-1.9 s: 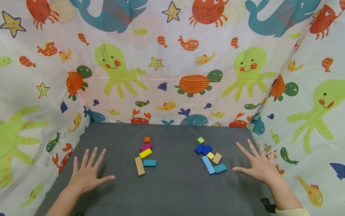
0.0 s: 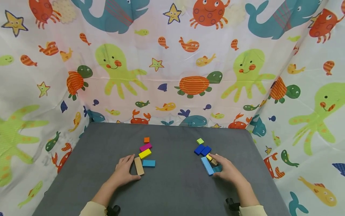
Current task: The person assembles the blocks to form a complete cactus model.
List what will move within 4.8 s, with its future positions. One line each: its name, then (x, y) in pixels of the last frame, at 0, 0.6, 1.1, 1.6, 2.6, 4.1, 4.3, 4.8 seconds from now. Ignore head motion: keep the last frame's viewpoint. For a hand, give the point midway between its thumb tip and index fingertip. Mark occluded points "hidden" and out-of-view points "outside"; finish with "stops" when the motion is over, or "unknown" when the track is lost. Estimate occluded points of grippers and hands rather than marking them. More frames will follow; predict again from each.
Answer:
long natural wood block: (139, 166) (139, 168) (152, 170) (166, 179) (177, 191) stops
long light blue block: (208, 166) (207, 166) (207, 166) (207, 165) (198, 164) (178, 167) stops
left hand: (140, 165) (141, 167) (153, 170) (168, 178) (180, 190) stops
right hand: (212, 163) (209, 165) (207, 165) (207, 165) (197, 162) (177, 166) stops

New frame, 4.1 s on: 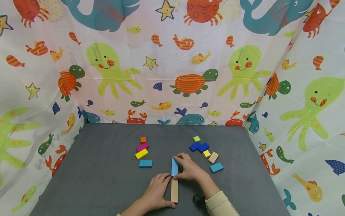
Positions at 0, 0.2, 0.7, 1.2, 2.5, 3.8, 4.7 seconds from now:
left hand: (176, 189) (176, 189) (177, 189) (176, 189) (179, 182) stops
right hand: (174, 166) (174, 166) (174, 167) (174, 166) (190, 154) (207, 155) (205, 152)

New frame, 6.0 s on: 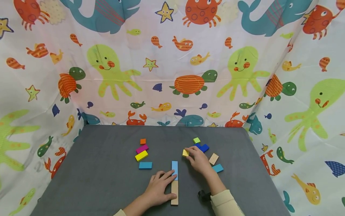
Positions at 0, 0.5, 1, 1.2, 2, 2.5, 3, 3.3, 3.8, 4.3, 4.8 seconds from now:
small yellow cube: (185, 153) (179, 154) (176, 155) (175, 156) stops
right hand: (187, 152) (180, 153) (177, 154) (177, 155) (176, 157) (177, 154) (180, 154) (183, 154) (188, 155) (197, 156) (207, 160)

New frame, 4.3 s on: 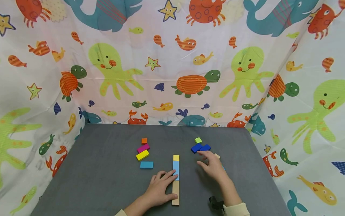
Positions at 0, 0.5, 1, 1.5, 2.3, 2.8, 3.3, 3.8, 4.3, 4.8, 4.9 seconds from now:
teal rectangular block: (218, 170) (218, 170) (218, 170) (218, 170) (209, 165) (197, 166) (190, 165) (186, 167) stops
right hand: (198, 156) (209, 160) (217, 168) (217, 170) (208, 165) (196, 165) (190, 165) (186, 166) (185, 167) (188, 159) (191, 157)

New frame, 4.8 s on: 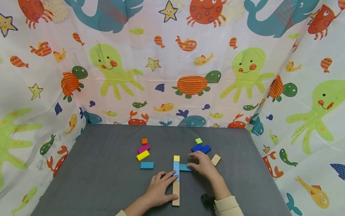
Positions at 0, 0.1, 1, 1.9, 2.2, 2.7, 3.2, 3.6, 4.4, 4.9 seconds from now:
dark blue rectangular block: (197, 148) (197, 148) (197, 148) (196, 149) (193, 151) (190, 153) (191, 156) stops
right hand: (189, 159) (191, 157) (197, 146) (197, 147) (194, 149) (192, 152) (191, 156) (191, 158) (190, 158) (196, 151)

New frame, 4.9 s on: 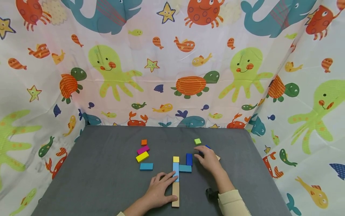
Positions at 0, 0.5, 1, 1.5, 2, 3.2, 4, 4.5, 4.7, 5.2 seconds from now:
dark blue rectangular block: (208, 147) (204, 150) (204, 150) (203, 150) (202, 147) (190, 147) stops
right hand: (195, 151) (202, 147) (204, 148) (205, 149) (203, 146) (191, 145) (190, 147) (190, 147) (190, 146) (189, 150)

